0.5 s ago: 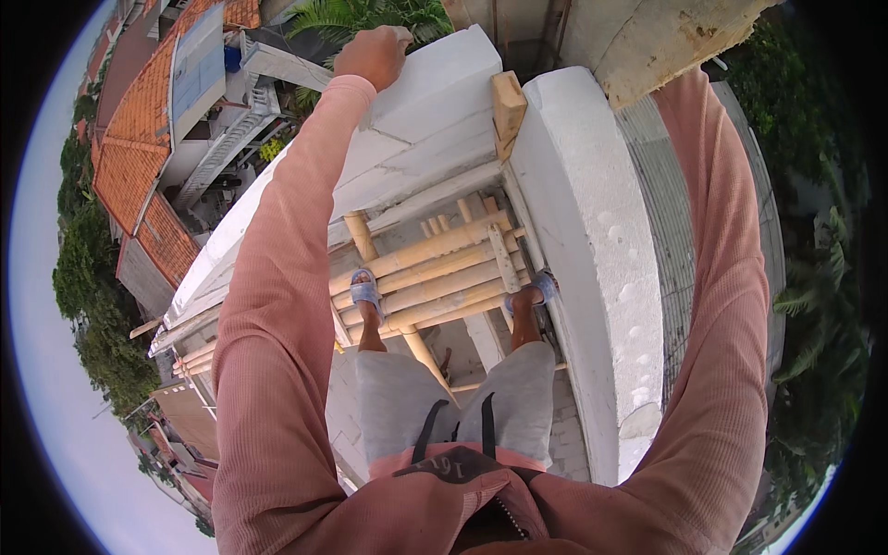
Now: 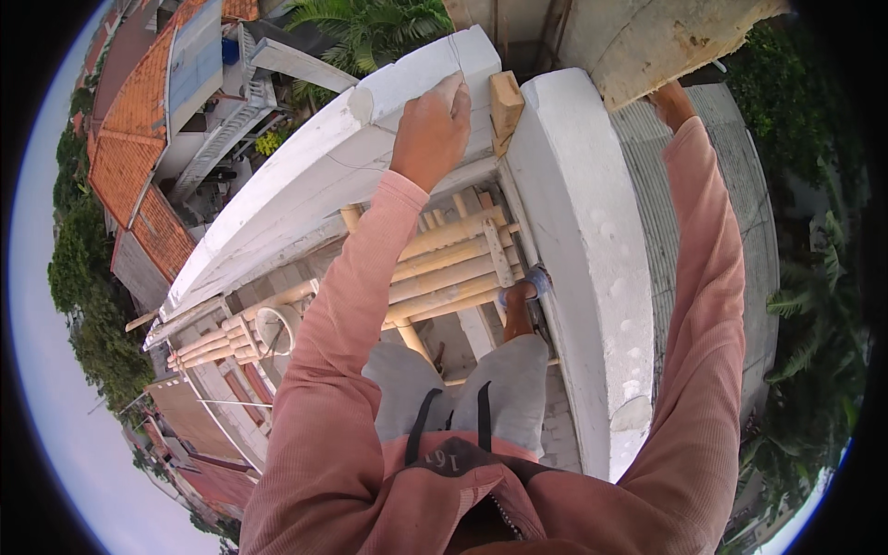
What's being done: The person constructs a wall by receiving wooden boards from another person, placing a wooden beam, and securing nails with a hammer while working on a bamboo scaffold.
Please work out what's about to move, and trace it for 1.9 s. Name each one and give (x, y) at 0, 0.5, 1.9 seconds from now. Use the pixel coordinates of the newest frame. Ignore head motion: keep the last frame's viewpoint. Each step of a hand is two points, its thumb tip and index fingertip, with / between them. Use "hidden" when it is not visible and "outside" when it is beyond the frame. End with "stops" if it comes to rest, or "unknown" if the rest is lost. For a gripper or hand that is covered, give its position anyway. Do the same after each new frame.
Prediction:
thin metal tie wire: (461, 72) (475, 77) (512, 82)
left hand: (467, 92)/(463, 82) (492, 102)/(486, 103) (537, 99)/(548, 99)
right hand: (635, 54)/(624, 59) (632, 142)/(631, 134) (619, 141)/(616, 135)

